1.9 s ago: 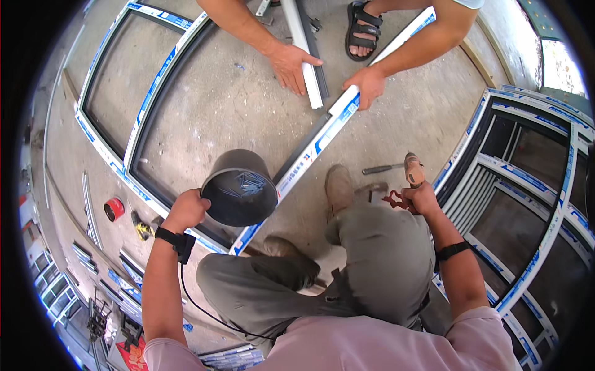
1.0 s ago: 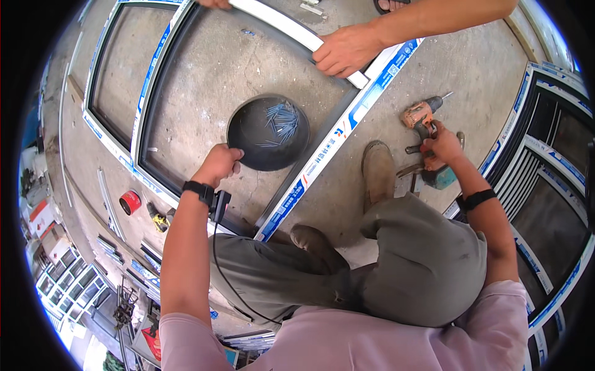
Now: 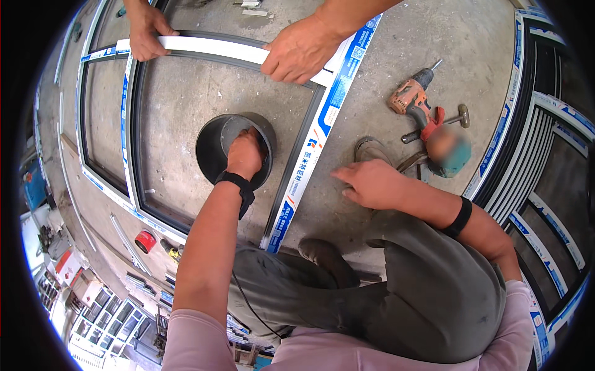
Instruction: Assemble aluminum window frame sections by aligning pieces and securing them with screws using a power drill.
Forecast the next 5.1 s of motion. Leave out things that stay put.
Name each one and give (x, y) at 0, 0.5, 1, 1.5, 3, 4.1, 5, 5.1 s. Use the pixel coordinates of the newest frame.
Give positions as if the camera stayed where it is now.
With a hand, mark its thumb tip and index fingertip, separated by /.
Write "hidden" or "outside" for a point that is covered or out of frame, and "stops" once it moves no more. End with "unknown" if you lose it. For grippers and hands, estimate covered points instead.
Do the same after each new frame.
black plastic bucket: (232, 150) (232, 150) (232, 150) (216, 176) (216, 154) stops
white aluminum crossbar: (223, 49) (223, 49) (223, 49) (223, 49) (223, 49) (257, 48) (276, 49) (277, 49)
long silver screw: hidden hidden hidden (217, 173) (283, 149) (367, 125) (332, 95) (333, 94)
left hand: (257, 148)/(253, 136) (254, 147)/(252, 140) (233, 171)/(230, 165) (219, 174)/(216, 171) (284, 155)/(280, 153) (308, 70)/(305, 79) (309, 66)/(309, 72) (309, 67)/(310, 73)
right hand: (351, 194)/(339, 175) (350, 192)/(338, 172) (348, 192)/(338, 171) (348, 192)/(336, 171) (302, 184)/(295, 177) (375, 126)/(378, 119) (340, 96)/(343, 95) (341, 99)/(344, 99)

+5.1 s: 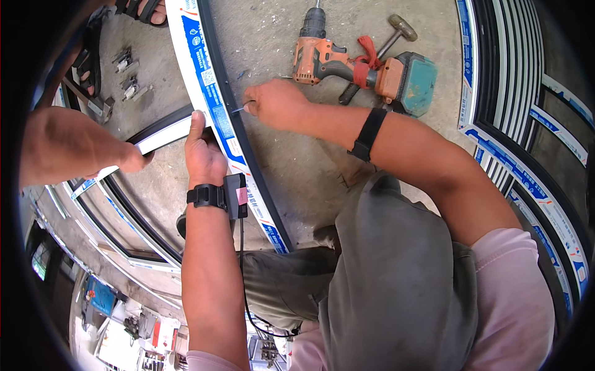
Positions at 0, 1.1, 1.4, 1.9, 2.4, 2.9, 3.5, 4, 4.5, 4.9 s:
white aluminum crossbar: (152, 139) (139, 144) (140, 144) (140, 145) (143, 143) stops
right hand: (248, 109)/(254, 104) (244, 106)/(247, 98) (243, 107)/(248, 101) (242, 108)/(246, 102) (236, 103)/(240, 86) (231, 100)/(238, 92) (236, 101)/(246, 112) (288, 76)/(283, 67) (251, 113)/(250, 102) (238, 117)/(234, 106)

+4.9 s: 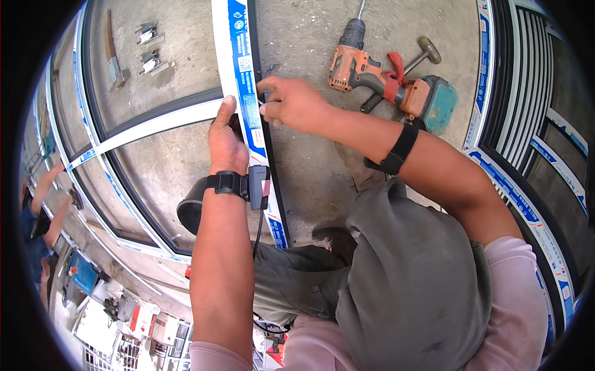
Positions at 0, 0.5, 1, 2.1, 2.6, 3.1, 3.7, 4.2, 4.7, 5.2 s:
right hand: (264, 109)/(261, 98) (263, 105)/(258, 102) (265, 102)/(259, 102) (263, 104)/(255, 105) (269, 114)/(270, 104) (265, 106)/(269, 113) (274, 103)/(274, 97) (270, 106)/(272, 96) (269, 100)/(271, 94) (265, 103)/(271, 111)

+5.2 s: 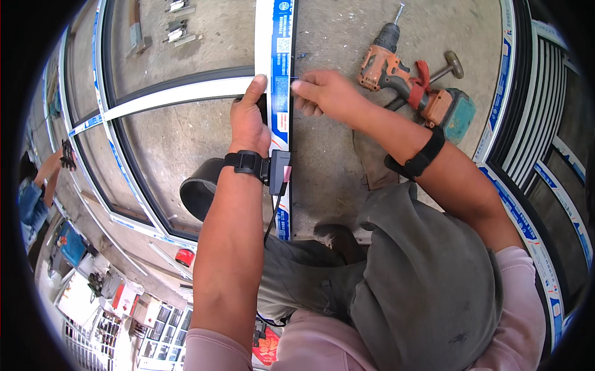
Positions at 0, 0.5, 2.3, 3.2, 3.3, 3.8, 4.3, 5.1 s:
black plastic bucket: (200, 190) (212, 197) (199, 193) stops
long silver screw: (295, 79) (292, 154) (317, 96) (297, 90) (295, 89) (294, 91) (295, 86) (296, 79)
left hand: (262, 78)/(268, 78) (195, 181)/(197, 183) (258, 107)/(263, 114) (261, 77)/(269, 78) (260, 78)/(269, 78) (261, 79)/(269, 79) (264, 80)/(271, 79) (266, 80)/(270, 79)
right hand: (295, 88)/(298, 97) (308, 148)/(314, 143) (321, 120)/(320, 111) (302, 96)/(292, 89) (301, 95)/(291, 87) (299, 95)/(288, 89) (299, 88)/(292, 82) (300, 84)/(299, 85)

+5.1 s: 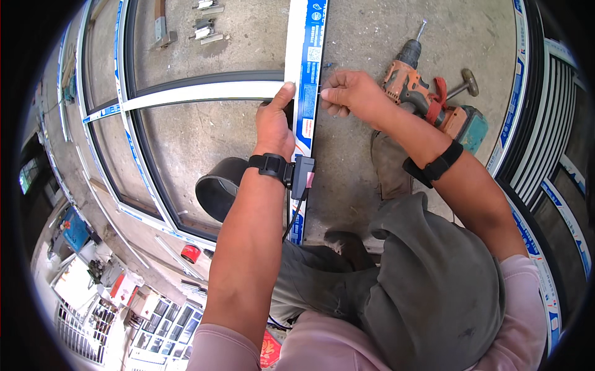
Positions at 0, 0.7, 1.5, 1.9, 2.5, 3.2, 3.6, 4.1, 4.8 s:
orange cordless drill: (422, 100) (422, 100) (422, 100) (422, 100) (417, 90) (455, 114) (438, 132) (406, 137) (404, 133)
white aluminum crossbar: (201, 90) (199, 88) (190, 93) (188, 93) (195, 85) (195, 91) (197, 88) (204, 87) (207, 86)
left hand: (291, 86)/(294, 85) (293, 88)/(293, 85) (297, 90)/(296, 88) (295, 91)/(298, 90) (284, 79)/(293, 79) (280, 76)/(289, 78) (280, 80)/(287, 82) stops
right hand: (325, 93)/(323, 93) (323, 98)/(326, 101) (326, 100)/(331, 107) (322, 99)/(329, 107) (422, 102)/(432, 73) (438, 124)/(453, 85) (438, 124)/(432, 102) (407, 123)/(398, 115) (402, 118)/(394, 111)

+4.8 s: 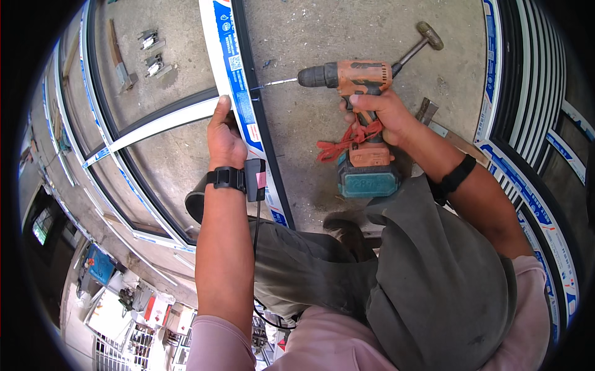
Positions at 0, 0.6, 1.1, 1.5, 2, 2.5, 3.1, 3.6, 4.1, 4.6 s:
white aluminum crossbar: (164, 121) (162, 120) (163, 120) (163, 122) (163, 121) (165, 117) (170, 113) stops
left hand: (224, 97)/(233, 95) (223, 97)/(233, 96) (222, 97)/(232, 96) (222, 98)/(231, 96) (222, 98)/(232, 97) (217, 105)/(229, 102) stops
right hand: (354, 97)/(346, 91) (355, 98)/(347, 92) (354, 97)/(345, 94) (352, 96)/(345, 95) (353, 87)/(344, 86) (349, 89)/(340, 90) (352, 90)/(344, 91) (350, 93)/(342, 93) (344, 99)/(338, 99) (344, 100)/(338, 100)

